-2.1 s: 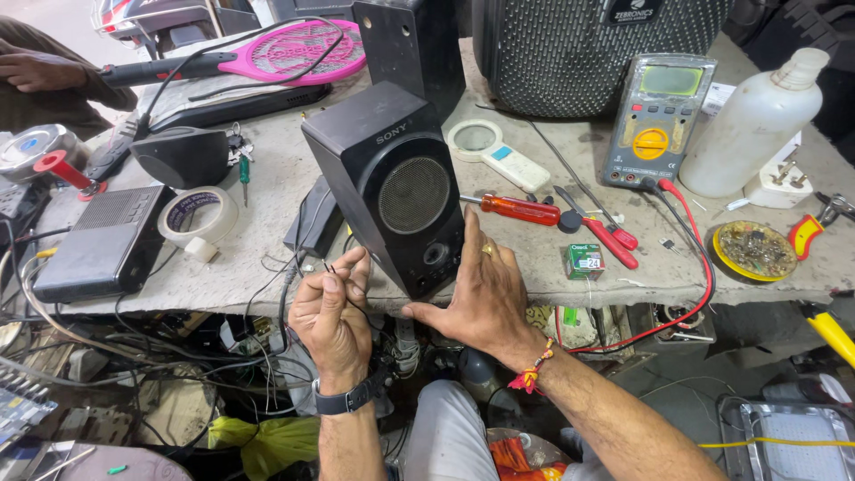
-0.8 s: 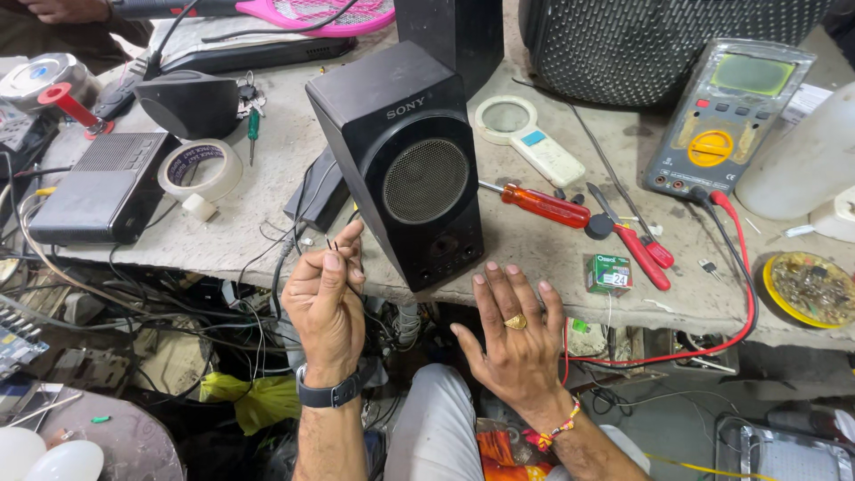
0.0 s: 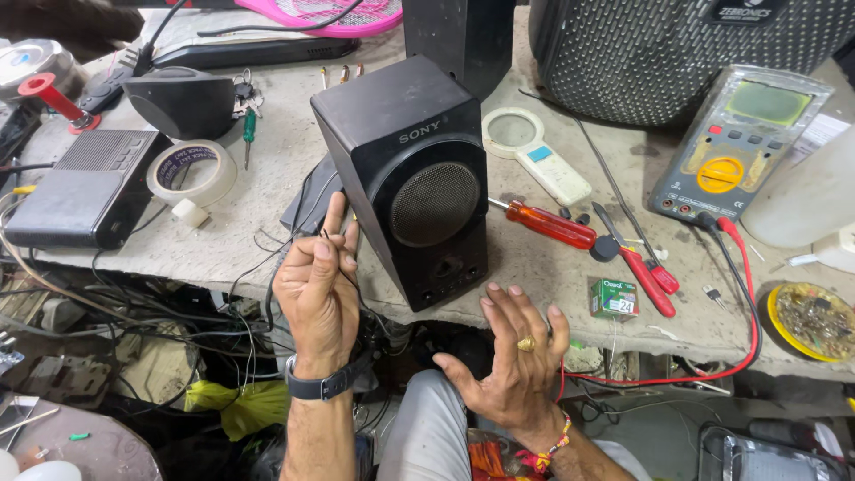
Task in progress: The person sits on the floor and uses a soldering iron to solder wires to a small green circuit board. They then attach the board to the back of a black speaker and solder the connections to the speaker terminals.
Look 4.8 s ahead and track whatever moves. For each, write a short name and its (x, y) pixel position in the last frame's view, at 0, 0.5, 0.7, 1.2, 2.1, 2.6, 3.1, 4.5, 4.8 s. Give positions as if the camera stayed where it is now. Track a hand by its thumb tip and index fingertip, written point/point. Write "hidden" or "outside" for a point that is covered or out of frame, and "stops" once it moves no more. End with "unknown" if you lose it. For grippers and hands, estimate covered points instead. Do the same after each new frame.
black Sony speaker: (407, 180) (398, 184) (415, 180) (457, 184) (449, 176) (448, 186) (434, 168) stops
thin black two-core wire: (323, 238) (329, 255) (412, 355) (408, 350) (413, 323) (414, 358) (390, 335) (433, 296) (434, 293)
left hand: (322, 244)/(335, 250) (326, 267)/(342, 271) (409, 359)/(407, 362) (407, 349)/(404, 357) (413, 334)/(407, 338) (417, 365)/(407, 368) (396, 351)/(380, 329) (428, 303)/(422, 303) (429, 299)/(423, 299)
right hand: (437, 353)/(490, 297) (422, 310)/(478, 268) (476, 263)/(495, 226) (497, 248)/(498, 218) (482, 277)/(489, 240) (478, 270)/(489, 256) (472, 229)/(491, 235) (476, 239)/(496, 245) (476, 239)/(496, 247)

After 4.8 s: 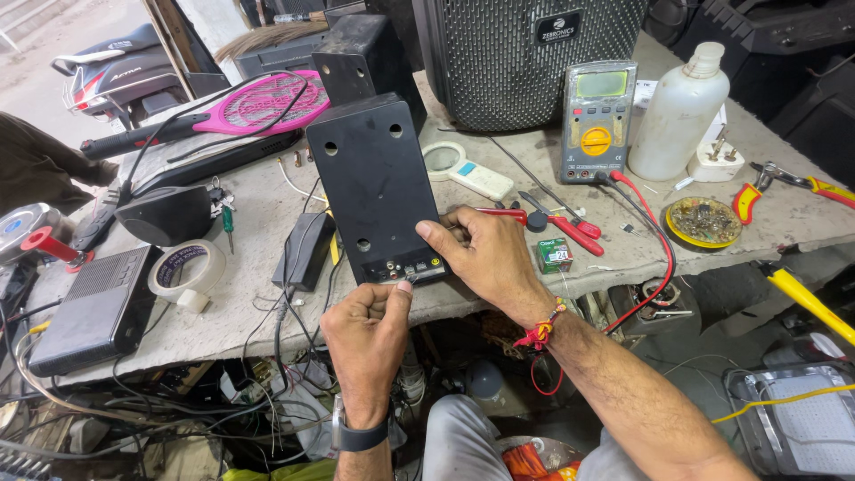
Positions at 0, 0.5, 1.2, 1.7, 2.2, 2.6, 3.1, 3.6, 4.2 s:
black Sony speaker: (375, 190) (379, 204) stops
thin black two-core wire: (406, 279) (385, 318) (414, 337) (437, 335) (435, 312) (431, 306) (432, 304) (490, 293) (521, 296)
left hand: (403, 283)/(401, 288) (386, 326)/(388, 326) (414, 345)/(406, 340) (437, 343)/(440, 341) (435, 321)/(439, 319) (431, 314)/(437, 314) (428, 312)/(433, 311) (492, 300)/(486, 297) (523, 298)/(515, 295)
right hand: (423, 229)/(443, 235) (428, 245)/(446, 241) (449, 266)/(457, 243) (473, 295)/(478, 273) (470, 300)/(474, 281) (468, 301)/(470, 282) (466, 305)/(468, 287) (559, 433)/(559, 415) outside/(625, 473)

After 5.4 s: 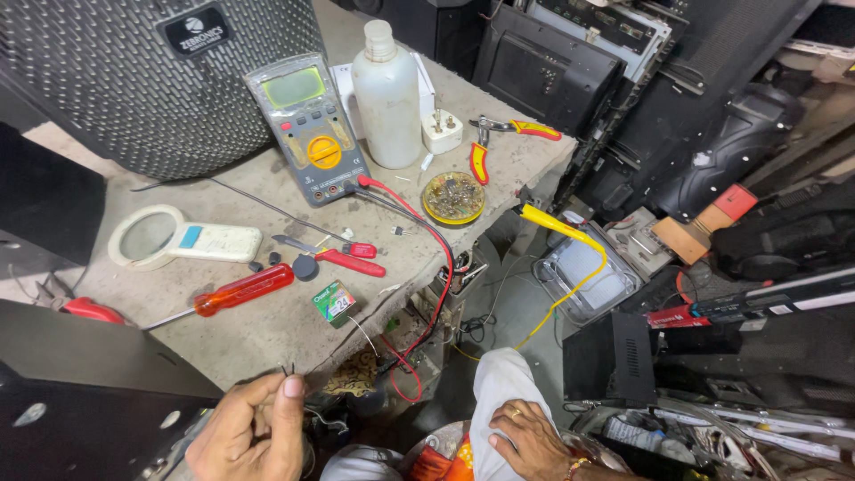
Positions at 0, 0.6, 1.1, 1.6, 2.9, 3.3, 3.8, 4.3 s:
thin black two-core wire: (289, 371) (274, 372) (211, 399) (255, 381) (250, 351) (254, 350) (254, 354) (258, 356)
off-white bottle cap: outside outside outside outside (354, 4) (356, 24) stops
left hand: (292, 376)/(279, 376) (274, 385)/(268, 387) (210, 415)/(216, 403) (250, 400)/(259, 396) (252, 362)/(249, 360) (256, 363)/(253, 362) stops
right hand: (494, 441)/(494, 429) (488, 435)/(485, 419) outside/(355, 479) outside (338, 20)/outside (328, 42)/(343, 2) (318, 44)/(357, 18) (333, 31)/(351, 20)

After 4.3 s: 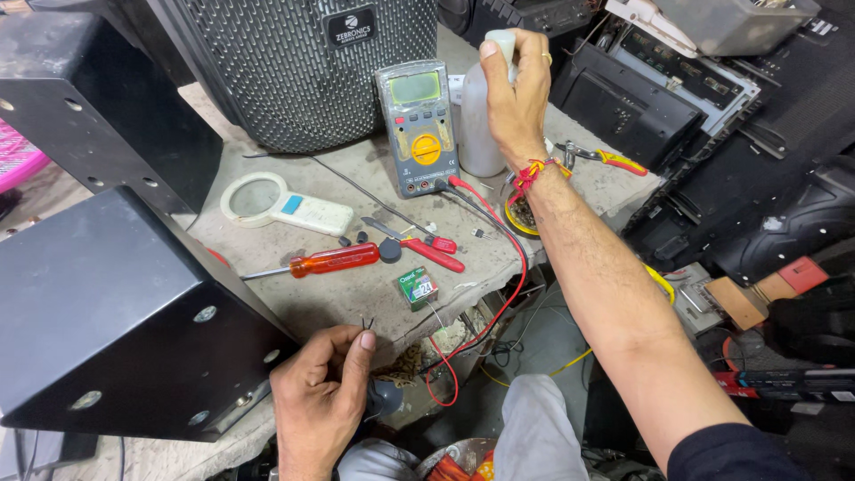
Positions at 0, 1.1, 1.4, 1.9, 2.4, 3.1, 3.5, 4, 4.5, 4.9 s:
right hand: (486, 48)/(500, 41) (507, 37)/(503, 36) (462, 50)/(518, 29) (455, 64)/(505, 44) (455, 63)/(517, 42) (453, 69)/(512, 39) (453, 67)/(516, 31) (476, 46)/(511, 45) (479, 44)/(500, 59) (474, 44)/(499, 56)

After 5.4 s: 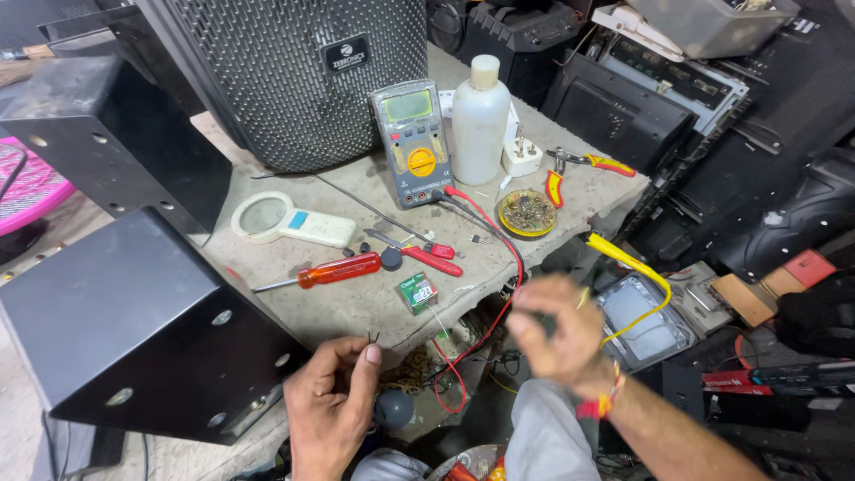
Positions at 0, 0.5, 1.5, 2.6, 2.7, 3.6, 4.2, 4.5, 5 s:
yellow soldering iron: (609, 250) (609, 250) (609, 250) (624, 253) (623, 251) (645, 198) (622, 201) (629, 201) (652, 280)
right hand: (521, 320)/(533, 301) (530, 464)/outside (525, 457)/(551, 472) (625, 265)/(619, 243) (634, 262)/(623, 245) (619, 198)/(627, 192) (603, 198)/(613, 193) (608, 195)/(622, 191) (676, 256)/(663, 276)

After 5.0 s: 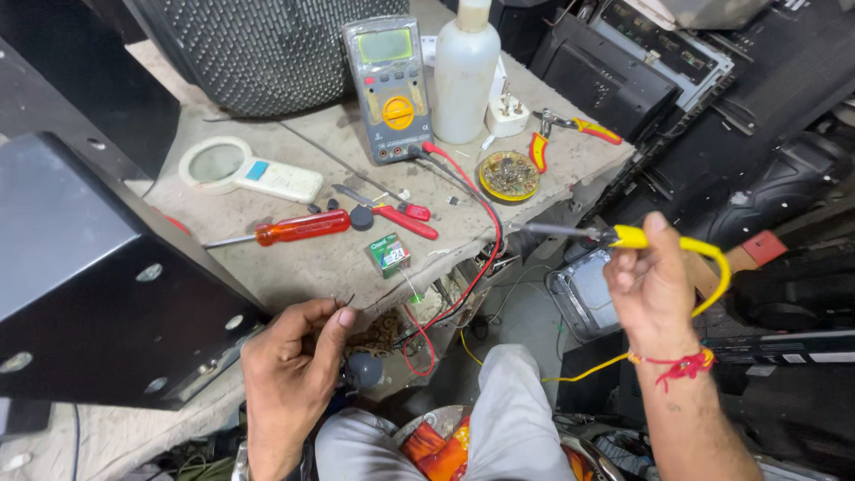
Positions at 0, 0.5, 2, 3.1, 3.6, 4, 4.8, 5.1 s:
thin black two-core wire: (346, 303) (400, 323) (409, 317) (410, 314) (410, 316) stops
yellow soldering iron: (635, 239) (537, 312) (497, 341) (497, 341) (494, 345) stops
left hand: (347, 310)/(336, 304) (403, 332)/(392, 328) (408, 328)/(399, 331) (409, 327)/(403, 330) (409, 328)/(401, 333) (407, 328)/(401, 333) stops
right hand: (657, 217)/(641, 237) (594, 290)/(580, 289) (585, 306)/(573, 299) stops

